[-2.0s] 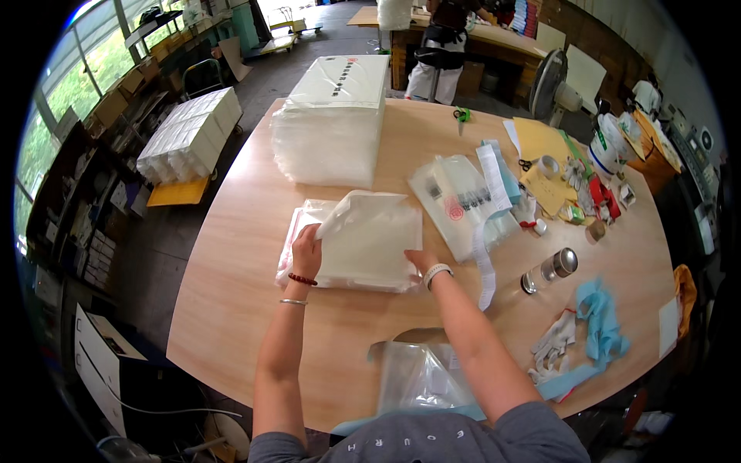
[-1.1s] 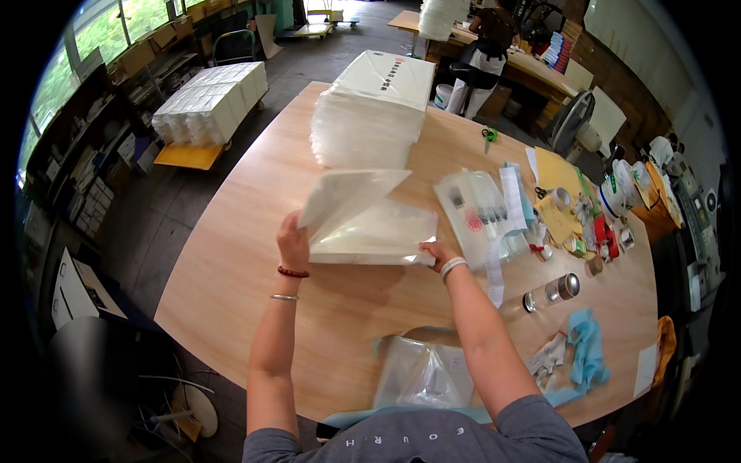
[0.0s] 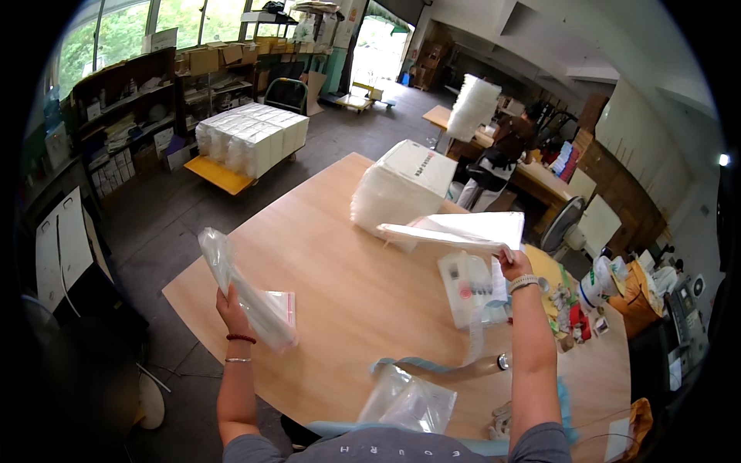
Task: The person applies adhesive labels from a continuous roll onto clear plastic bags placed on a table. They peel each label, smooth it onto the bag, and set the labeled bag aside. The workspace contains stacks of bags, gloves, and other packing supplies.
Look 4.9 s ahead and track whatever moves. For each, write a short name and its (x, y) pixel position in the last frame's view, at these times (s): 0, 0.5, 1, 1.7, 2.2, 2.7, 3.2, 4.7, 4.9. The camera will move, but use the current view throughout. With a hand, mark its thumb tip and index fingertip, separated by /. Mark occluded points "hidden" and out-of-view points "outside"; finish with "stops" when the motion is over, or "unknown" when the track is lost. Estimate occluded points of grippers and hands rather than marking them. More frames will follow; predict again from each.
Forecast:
stack of clear plastic bags with pink seal strips: (249, 295) (255, 312) (257, 322) (260, 323) (257, 322) (257, 322) (253, 325) (289, 328) (282, 336)
bundle of clear plastic bags: (457, 231) (520, 216) (534, 208) (530, 208) (525, 214) (523, 215) (520, 219) hidden hidden
left hand: (230, 284)/(234, 278) (233, 300)/(238, 295) (232, 312)/(234, 306) (233, 314)/(235, 308) (231, 318)/(230, 310) (230, 318)/(229, 311) (232, 321)/(229, 315) (260, 322)/(260, 306) (253, 324)/(255, 313)
right hand: (506, 245)/(503, 245) (562, 234)/(556, 230) (565, 229)/(565, 223) (551, 228)/(553, 226) (538, 232)/(545, 229) (532, 233)/(540, 232) (525, 230)/(528, 230) (399, 462)/(400, 454) (380, 456)/(379, 444)

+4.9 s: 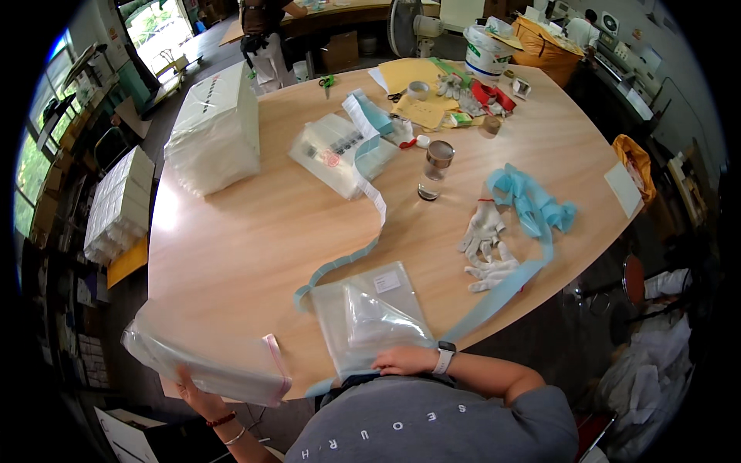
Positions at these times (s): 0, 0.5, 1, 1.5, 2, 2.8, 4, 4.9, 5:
stack of clear plastic bags with pink seal strips: (208, 353) (176, 418) (217, 452) (189, 412) (213, 417) (227, 415) outside (298, 345) (309, 339)
stack of labeled clear plastic bags: (370, 317) (370, 317) (370, 317) (370, 317) (373, 322) (379, 318) (235, 314) (220, 313) (220, 313)
crumpled blue label backing strip: (535, 220) (505, 259) (506, 201) (537, 199) (527, 195) stops
left hand: (182, 368)/(179, 356) (191, 445)/(184, 437) (224, 462)/(211, 461) (188, 451)/(178, 443) (200, 447)/(193, 437) (205, 427)/(200, 416) outside (283, 328)/(285, 319) (295, 319)/(297, 313)
right hand: (383, 374)/(376, 362) (334, 391)/(323, 387) (554, 145)/(552, 136) (590, 194)/(591, 190) (411, 337)/(398, 314) (409, 317)/(414, 306) (234, 291)/(235, 275) (357, 329)/(352, 305) (357, 338)/(352, 310)

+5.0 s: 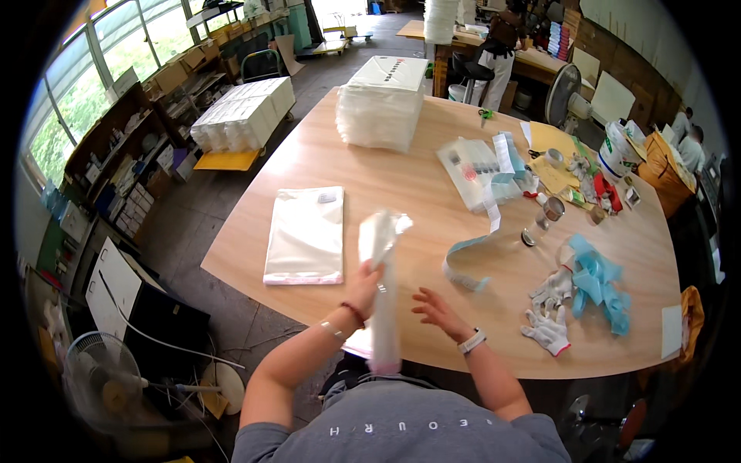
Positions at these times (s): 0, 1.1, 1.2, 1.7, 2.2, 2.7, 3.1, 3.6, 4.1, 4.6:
stack of clear plastic bags with pink seal strips: (380, 289) (425, 298) (426, 298) (429, 302) (432, 302) stops
left hand: (381, 266)/(384, 263) (413, 333)/(412, 329) (412, 329)/(410, 320) (405, 305)/(396, 281) (406, 305)/(398, 281) (397, 311)/(395, 286) (408, 281)/(402, 259) (405, 332)/(397, 298) (401, 368)/(404, 326) (405, 347)/(400, 308)
right hand: (419, 309)/(424, 289) (457, 321)/(461, 308) (458, 320)/(462, 308) (465, 309)/(479, 301) (474, 270)/(478, 260) (459, 258)/(458, 245) (480, 276)/(483, 265) (457, 258)/(454, 253) (450, 251)/(449, 246) (450, 252)/(449, 248)

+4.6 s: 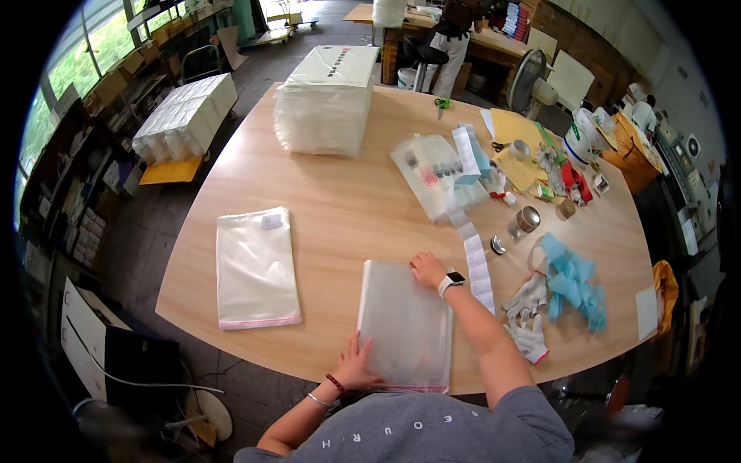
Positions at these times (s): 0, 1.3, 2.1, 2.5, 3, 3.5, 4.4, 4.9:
stack of clear plastic bags with pink seal strips: (405, 325) (404, 329) (404, 331) (406, 342) (408, 344) (408, 339) (418, 328) (418, 328)
strip of white labels on blue backing: (462, 222) (462, 222) (462, 222) (462, 222) (462, 222) (462, 222) (473, 213) (430, 219)
left hand: (381, 376)/(369, 337) (356, 357)/(355, 331) (357, 363)/(358, 339) (347, 398)/(346, 387) (358, 395)/(360, 393) (350, 395)/(353, 392) (442, 267)/(445, 266) (397, 303)/(399, 300)
right hand: (415, 268)/(414, 264) (456, 355)/(456, 355) (432, 373)/(433, 364) (431, 391)/(433, 386) (435, 403)/(435, 401) (440, 402)/(442, 401) (500, 331)/(503, 327) (412, 319)/(418, 315)

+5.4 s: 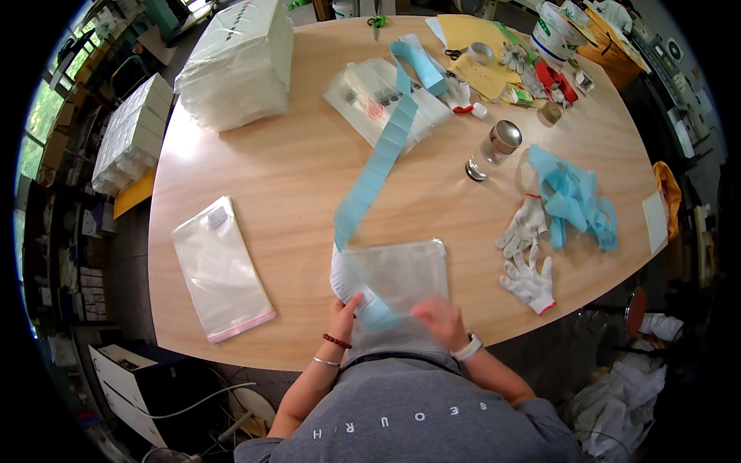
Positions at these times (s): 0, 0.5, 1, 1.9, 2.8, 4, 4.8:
strip of white labels on blue backing: (376, 171) (372, 171) (372, 170) (369, 167) (359, 167) stops
left hand: (358, 296)/(360, 292) (362, 297)/(363, 294) (362, 298)/(363, 293) (379, 294)/(386, 291) (367, 291)/(373, 290) (384, 294)/(390, 291) (367, 284)/(375, 285)
right hand: (419, 312)/(417, 308) (426, 265)/(428, 260) (431, 255)/(433, 249) (399, 298)/(398, 292) (426, 259)/(428, 253) (398, 287)/(400, 285) (433, 259)/(433, 257)

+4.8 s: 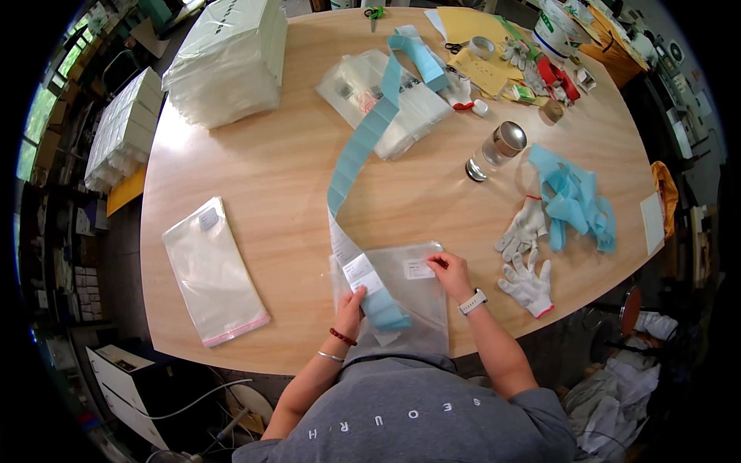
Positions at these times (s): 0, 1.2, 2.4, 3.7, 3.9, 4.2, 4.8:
left hand: (363, 288)/(371, 288) (380, 298)/(386, 296) (363, 290)/(370, 291) (371, 287)/(380, 289) (365, 285)/(374, 286) stops
right hand: (430, 261)/(430, 260) (399, 298)/(396, 289) (426, 255)/(433, 246) (400, 312)/(396, 304) (415, 308)/(413, 306) (428, 264)/(429, 261) (431, 255)/(434, 252)

